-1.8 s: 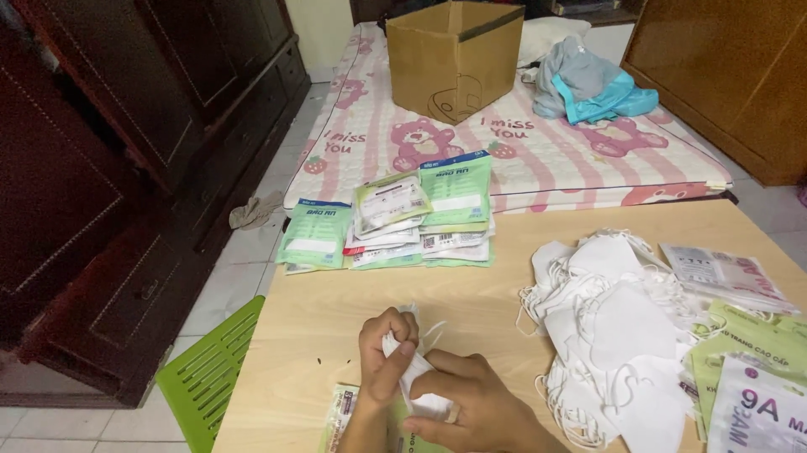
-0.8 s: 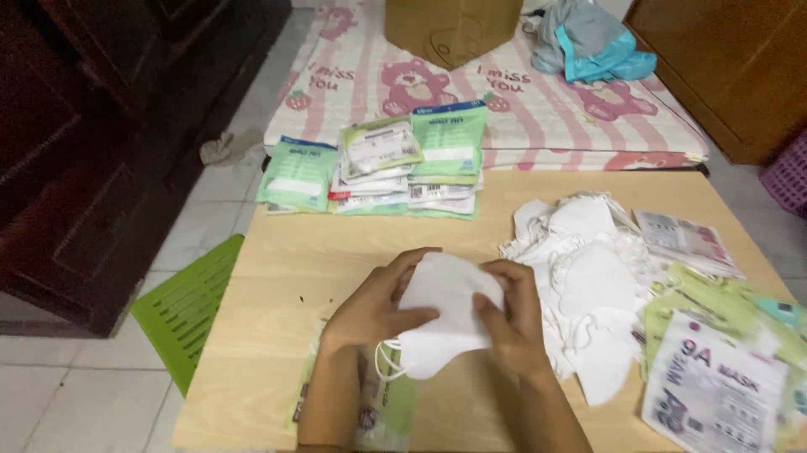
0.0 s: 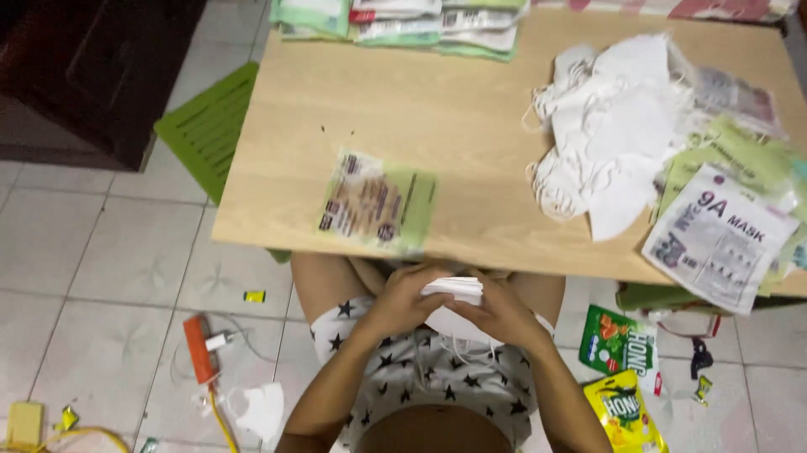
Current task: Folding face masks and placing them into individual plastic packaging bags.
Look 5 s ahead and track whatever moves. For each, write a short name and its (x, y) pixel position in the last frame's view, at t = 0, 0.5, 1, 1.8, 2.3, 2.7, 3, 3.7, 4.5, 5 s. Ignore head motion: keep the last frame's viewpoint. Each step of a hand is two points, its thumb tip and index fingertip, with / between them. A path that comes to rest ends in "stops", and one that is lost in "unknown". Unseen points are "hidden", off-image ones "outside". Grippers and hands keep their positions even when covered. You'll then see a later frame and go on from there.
stack of folded white face masks: (456, 308) (443, 334) (442, 334) (438, 309) (506, 254) (486, 235) (494, 229) (496, 234) (502, 231) (538, 214)
light green mask bag with clear window: (378, 203) (378, 203) (378, 203) (378, 203) (387, 170) (386, 162) (385, 160) (374, 114) (424, 188) (416, 189)
left hand: (447, 300)/(455, 281) (442, 325)/(444, 317) (438, 323)/(437, 315) (435, 299)/(435, 289) (430, 208)/(415, 188) (414, 209)/(411, 195) (412, 206)/(403, 194) (367, 182)/(369, 169) (385, 234)/(387, 200) (387, 228)/(385, 215)
right hand: (453, 309)/(453, 284) (456, 349)/(449, 329) (454, 344)/(462, 343) (455, 320)/(453, 303) (519, 274)/(526, 263) (502, 254)/(512, 242) (508, 250)/(513, 238) (511, 257)/(516, 245) (515, 254)/(520, 242) (547, 241)/(554, 232)

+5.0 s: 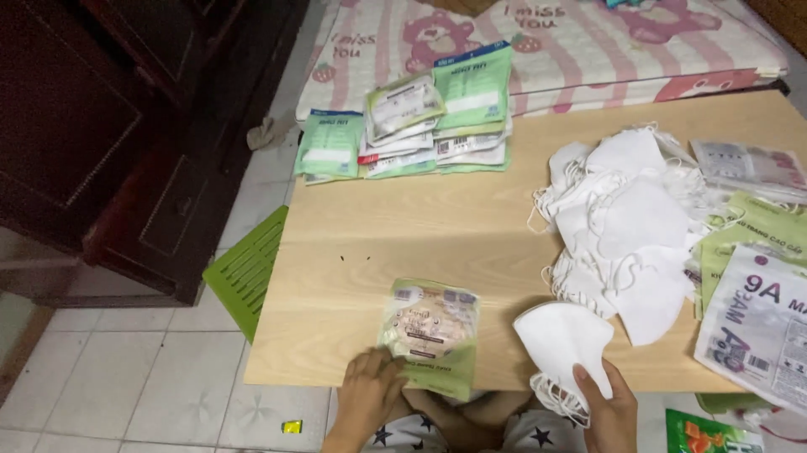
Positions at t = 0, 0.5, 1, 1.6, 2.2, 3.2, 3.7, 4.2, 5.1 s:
stack of folded white face masks: (564, 344) (554, 354) (548, 348) (540, 353) (476, 369) (470, 374) (452, 341) (444, 378) (432, 379)
light green mask bag with clear window: (429, 336) (424, 332) (422, 324) (398, 324) (408, 322) (439, 308) (468, 344) (459, 378) (439, 374)
left hand: (405, 381)/(402, 366) (406, 381)/(405, 370) (409, 384)/(413, 367) (426, 377)/(420, 362) (426, 368)/(426, 355) (434, 360)/(439, 354) (496, 425)/(502, 404) (422, 370)/(400, 342) (398, 410)/(402, 378)
right hand: (581, 376)/(588, 361) (572, 385)/(573, 368) (567, 379)/(571, 364) (555, 384)/(560, 368) (499, 386)/(501, 368) (481, 380)/(483, 368) (491, 382)/(481, 368) (495, 397)/(484, 384) (482, 412)/(473, 396)

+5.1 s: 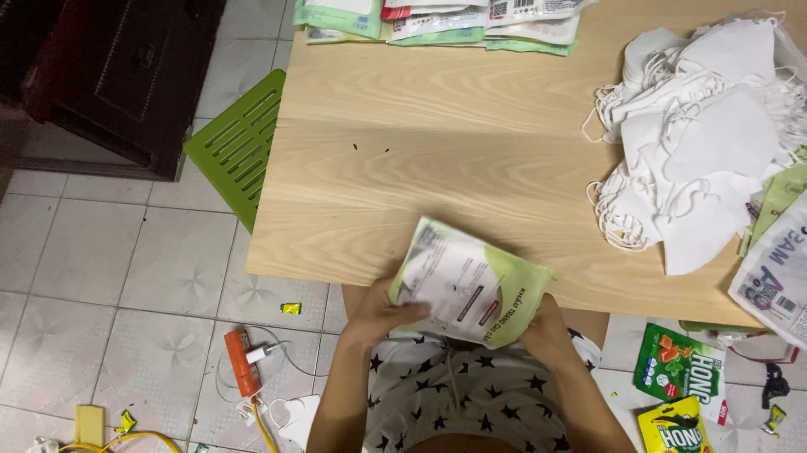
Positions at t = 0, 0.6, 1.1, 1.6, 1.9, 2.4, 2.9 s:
stack of folded white face masks: (454, 284) (442, 251) (445, 235) (457, 249) (460, 258) (461, 278) (441, 301)
light green mask bag with clear window: (468, 283) (447, 257) (450, 242) (466, 258) (471, 269) (469, 288) (462, 301)
left hand: (419, 313)/(425, 282) (452, 289)/(436, 263) (460, 288)/(447, 267) (479, 316)/(470, 276) (478, 323)/(471, 285) (461, 350)/(463, 320) (374, 317)/(407, 301)
right hand: (503, 320)/(496, 306) (454, 313)/(452, 296) (482, 304)/(476, 308) (500, 292)/(496, 284) (506, 294)/(506, 296) (526, 300)/(518, 298) (507, 331)/(502, 331)

